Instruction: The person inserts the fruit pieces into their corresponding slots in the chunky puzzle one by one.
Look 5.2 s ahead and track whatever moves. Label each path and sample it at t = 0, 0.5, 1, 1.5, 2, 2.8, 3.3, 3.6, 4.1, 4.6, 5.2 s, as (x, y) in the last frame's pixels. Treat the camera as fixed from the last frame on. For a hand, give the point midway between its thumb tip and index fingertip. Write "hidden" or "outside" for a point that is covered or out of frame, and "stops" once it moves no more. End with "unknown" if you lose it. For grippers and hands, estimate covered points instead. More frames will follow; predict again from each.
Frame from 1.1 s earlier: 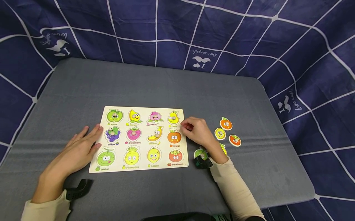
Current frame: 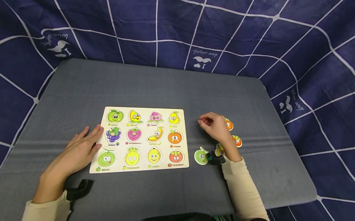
orange fruit puzzle piece: (228, 125) (228, 125) (228, 125) (228, 125) (228, 125) (226, 124) (226, 124) (226, 124) (226, 123) (224, 123) (215, 124)
right hand: (198, 121) (206, 119) (213, 119) (221, 120) (227, 122) (228, 125) (228, 125) (228, 124) (229, 124) (226, 123) (217, 125)

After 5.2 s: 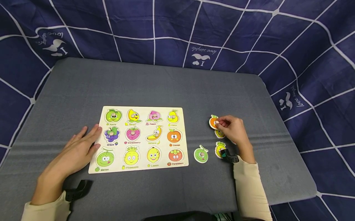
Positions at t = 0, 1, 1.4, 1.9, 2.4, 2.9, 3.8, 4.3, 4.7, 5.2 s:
orange fruit puzzle piece: (215, 123) (204, 127) (197, 130) (188, 134) (180, 137) (176, 137) stops
right hand: (217, 124) (205, 128) (197, 131) (187, 136) (179, 138) (175, 138) (172, 137) (172, 137) (172, 137) (180, 138)

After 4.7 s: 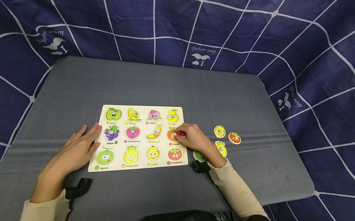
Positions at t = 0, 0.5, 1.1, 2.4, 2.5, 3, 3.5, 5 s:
green melon puzzle piece: (199, 156) (199, 156) (199, 156) (200, 155) (200, 155) (200, 154) (199, 154) (181, 151)
right hand: (171, 136) (179, 137) (189, 141) (199, 155) (199, 156) (200, 157) (199, 156) (180, 153)

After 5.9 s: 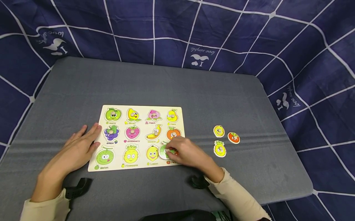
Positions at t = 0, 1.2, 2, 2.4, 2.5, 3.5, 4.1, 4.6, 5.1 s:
green melon puzzle piece: (166, 152) (147, 153) (131, 153) (125, 154) (123, 154) (110, 157) (106, 157) stops
right hand: (164, 153) (145, 155) (130, 155) (123, 156) (121, 156) (110, 159) (104, 158) stops

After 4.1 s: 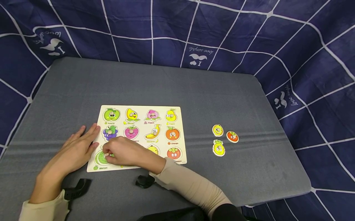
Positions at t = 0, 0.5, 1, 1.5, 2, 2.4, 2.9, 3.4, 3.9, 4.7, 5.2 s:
right hand: (103, 158) (100, 159) (101, 159) (106, 153) (124, 146) (138, 143) (152, 142) (166, 142) (180, 141) (197, 143) (207, 143)

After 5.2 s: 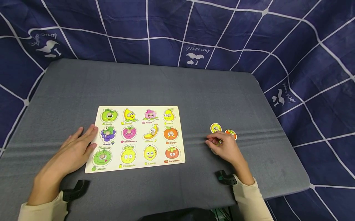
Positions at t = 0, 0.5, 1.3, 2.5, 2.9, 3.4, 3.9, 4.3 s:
yellow pineapple puzzle piece: (217, 147) (217, 147) (217, 147) (210, 144) (203, 145) (196, 146) (188, 148) (182, 151)
right hand: (205, 142) (215, 144) (217, 149) (211, 146) (204, 147) (197, 148) (188, 151) (182, 153)

